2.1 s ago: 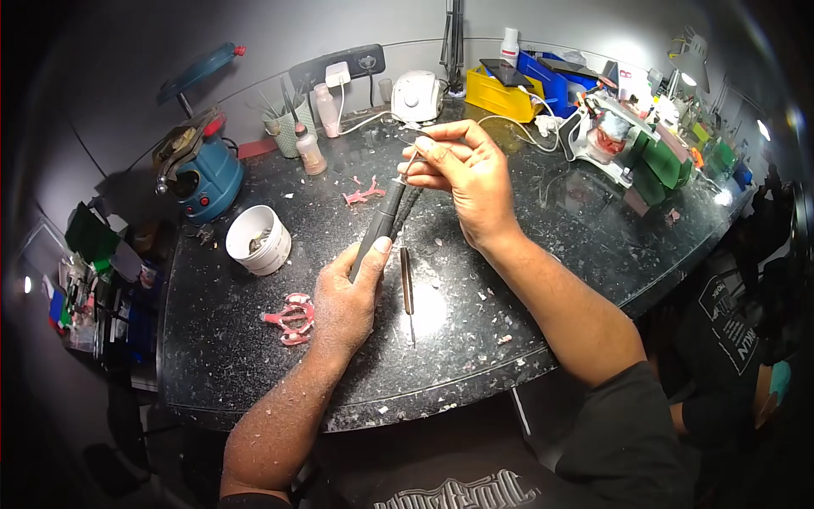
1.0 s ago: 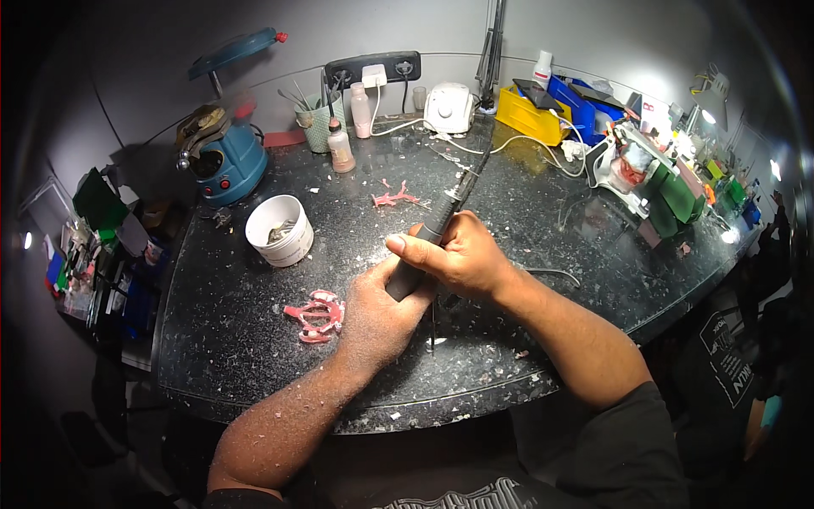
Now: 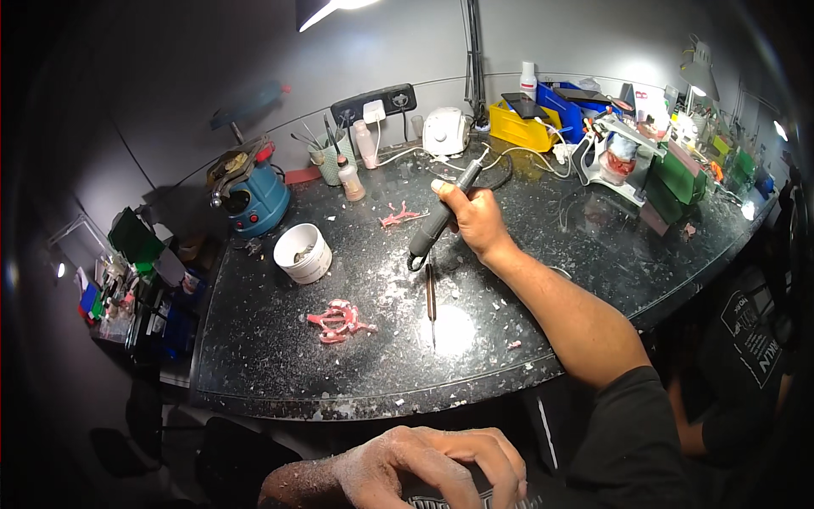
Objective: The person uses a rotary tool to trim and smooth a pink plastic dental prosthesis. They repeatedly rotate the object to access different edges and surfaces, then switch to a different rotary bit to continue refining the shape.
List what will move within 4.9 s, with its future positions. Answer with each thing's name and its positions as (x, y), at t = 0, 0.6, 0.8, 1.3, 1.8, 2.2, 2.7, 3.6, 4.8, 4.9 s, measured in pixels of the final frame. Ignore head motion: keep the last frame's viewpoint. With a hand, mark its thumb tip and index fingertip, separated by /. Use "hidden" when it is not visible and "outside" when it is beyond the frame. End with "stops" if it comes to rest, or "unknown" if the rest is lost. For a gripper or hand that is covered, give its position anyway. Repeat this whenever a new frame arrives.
black rotary handpiece: (444, 211) (438, 216) (445, 210) (449, 190) (479, 164) (428, 205) (412, 221) (427, 231) (435, 210) (436, 209)
pink dental prosthesis: (338, 322) (338, 322) (338, 322) (336, 319) (361, 210) (354, 250) (373, 272) (364, 257) (376, 233) (377, 233)
left hand: outside outside outside (335, 345)/(316, 310) (342, 232)/(356, 217) (318, 236)/(335, 234) (345, 249)/(357, 251) (351, 242)/(363, 243) (357, 244)/(365, 237) (357, 244)/(365, 237)
right hand: (437, 185)/(446, 213) (427, 189)/(440, 213) (433, 182)/(440, 206) (440, 172)/(445, 175) (468, 154)/(462, 173) (408, 218)/(421, 194) (394, 234)/(402, 217) (402, 243)/(402, 223) (407, 220)/(415, 225) (407, 221)/(415, 226)

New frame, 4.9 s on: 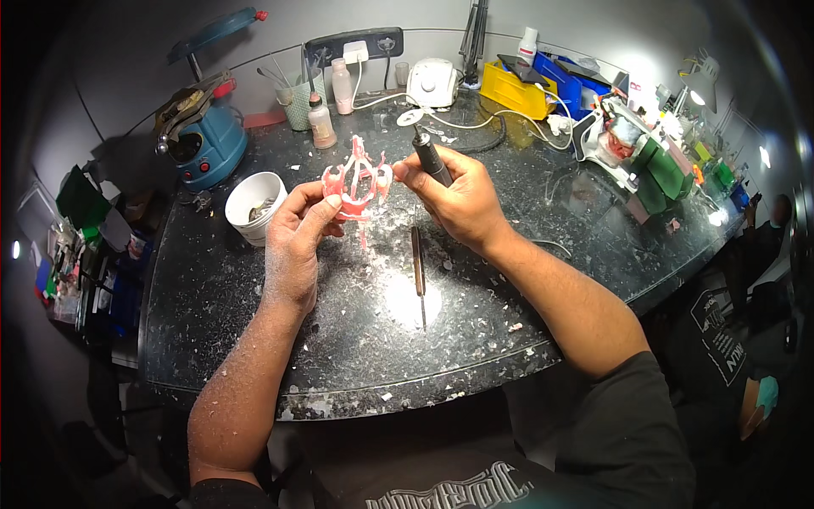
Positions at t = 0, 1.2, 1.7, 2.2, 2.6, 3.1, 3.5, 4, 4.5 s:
black rotary handpiece: (434, 163) (424, 217) (374, 224) (375, 224) (373, 225) (375, 220) (375, 221) (378, 231) (492, 158)
pink dental prosthesis: (357, 186) (385, 330) (367, 308) (386, 318) (391, 314) (391, 314) (391, 314) (394, 329) (335, 208)
left hand: (332, 198)/(339, 190) (409, 275)/(419, 251) (380, 249)/(385, 276) (396, 274)/(399, 263) (399, 272)/(400, 263) (400, 272)/(396, 270) (399, 272)/(395, 274) (405, 285)/(407, 275) (310, 198)/(326, 187)
right hand: (398, 173)/(404, 181) (413, 155)/(373, 194) (358, 213)/(413, 215) (353, 224)/(405, 233) (352, 223)/(406, 234) (351, 219)/(410, 237) (355, 217)/(406, 237) (352, 231)/(374, 239) (469, 126)/(463, 135)

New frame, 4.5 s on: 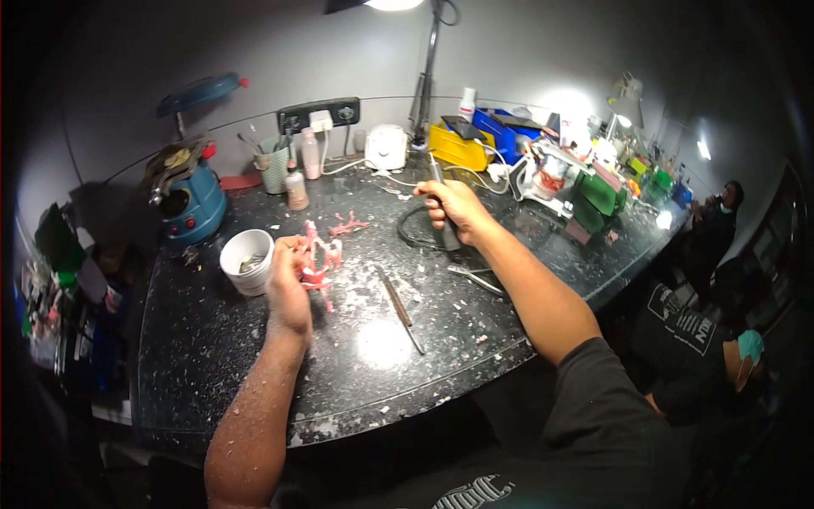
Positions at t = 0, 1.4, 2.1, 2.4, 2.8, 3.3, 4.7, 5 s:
black rotary handpiece: (443, 210) (397, 197) (410, 203) (395, 250) (399, 264) (425, 196) (395, 239) (395, 240)
pink dental prosthesis: (319, 260) (323, 222) (325, 256) (381, 329) (378, 373) (325, 260) (348, 246) (348, 247)
left hand: (299, 251)/(310, 243) (312, 237)/(308, 228) (298, 249)/(311, 242) (397, 282)/(399, 290) (420, 315)/(410, 336) (306, 250)/(312, 241) (326, 249)/(326, 236) (327, 249)/(325, 236)
right hand: (422, 185)/(417, 193) (381, 198)/(379, 186) (396, 200)/(388, 202) (393, 202)/(370, 211) (374, 242)/(380, 270) (401, 192)/(394, 188) (366, 267)/(396, 241) (366, 264)/(392, 245)

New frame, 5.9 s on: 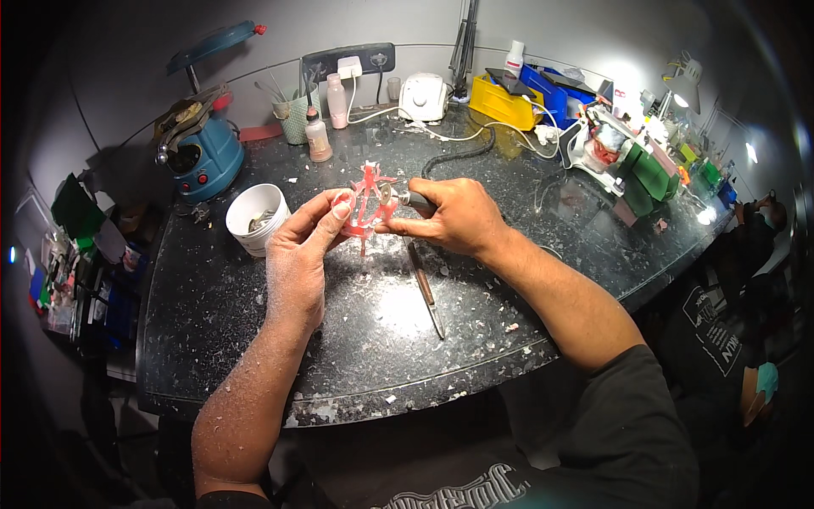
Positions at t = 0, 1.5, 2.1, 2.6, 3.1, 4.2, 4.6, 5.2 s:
black rotary handpiece: (424, 204) (415, 210) (430, 197) (421, 201) (428, 192) (430, 187) (443, 166) (416, 203)
pink dental prosthesis: (368, 206) (372, 215) (375, 209) (354, 201) (356, 213) (385, 225) (368, 211) (363, 196)
left hand: (343, 206)/(344, 194) (348, 213)/(352, 196) (367, 227)/(363, 215) (344, 206)/(343, 198) (357, 221)/(353, 199) (365, 218)/(376, 210) (345, 218)/(346, 208) (338, 210)/(343, 193)
right hand: (387, 229)/(418, 208) (383, 248)/(412, 210) (393, 205)/(392, 187) (387, 229)/(412, 200) (390, 197)/(394, 191) (397, 203)/(392, 197) (391, 188)/(425, 175) (375, 228)/(401, 196)

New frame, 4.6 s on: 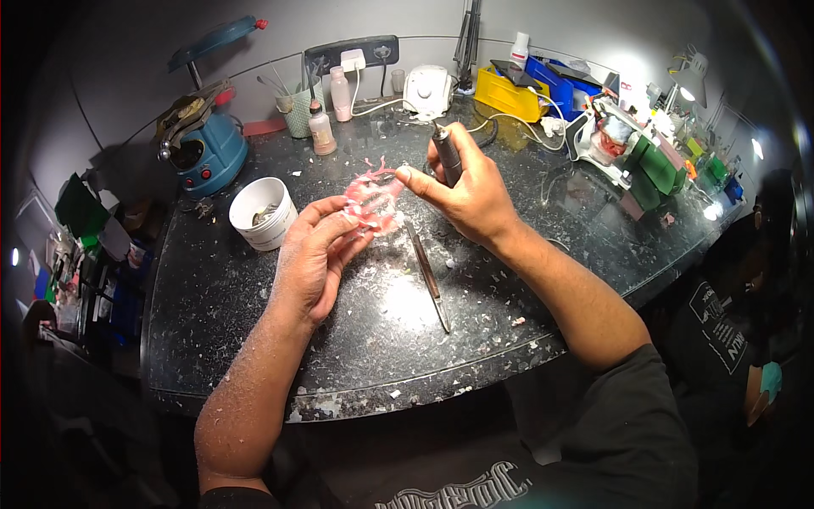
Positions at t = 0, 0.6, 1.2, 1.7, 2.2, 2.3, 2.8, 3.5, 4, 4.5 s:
black rotary handpiece: (449, 158) (421, 194) (417, 197) (416, 200) stops
pink dental prosthesis: (373, 204) (368, 188) (369, 189) (365, 196) (366, 196) (369, 196) (372, 197) (375, 196) stops
left hand: (350, 211)/(351, 201) (342, 202)/(347, 186) (342, 203)/(344, 184) (344, 212)/(346, 193) (341, 206)/(346, 188) (343, 206)/(348, 187) stops
right hand: (396, 180)/(430, 166) (380, 220)/(407, 188) (382, 222)/(402, 187) (381, 222)/(405, 197) (383, 221)/(396, 188) (384, 220)/(397, 188) (386, 218)/(401, 192) (384, 219)/(406, 202) (385, 222)/(396, 196) (383, 220)/(413, 210)

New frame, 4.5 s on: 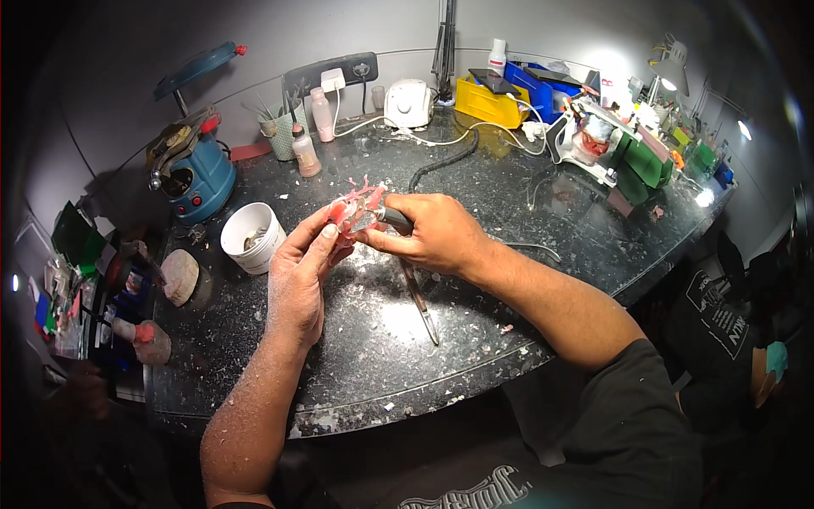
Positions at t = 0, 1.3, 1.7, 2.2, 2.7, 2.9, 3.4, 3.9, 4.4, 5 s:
black rotary handpiece: (399, 221) (426, 214) (434, 233) (416, 199) (403, 227) (403, 227) (402, 230) (402, 230) (401, 229) (416, 222)
pink dental prosthesis: (360, 214) (367, 239) (365, 219) (349, 217) (362, 236) (361, 237) stops
left hand: (330, 227)/(336, 207) (334, 234)/(353, 212) (334, 226)/(351, 207) (319, 221)/(334, 209) (337, 222)/(351, 214) (340, 222)/(353, 212) (339, 223)/(355, 220) stops
right hand: (366, 239)/(396, 226) (382, 201)/(384, 216) (388, 189)/(393, 205) (375, 225)/(400, 204) (376, 259)/(397, 220) (375, 261)/(397, 222) (376, 264)/(395, 226) (373, 266)/(396, 228) (374, 268)/(395, 226) (379, 236)/(369, 197)

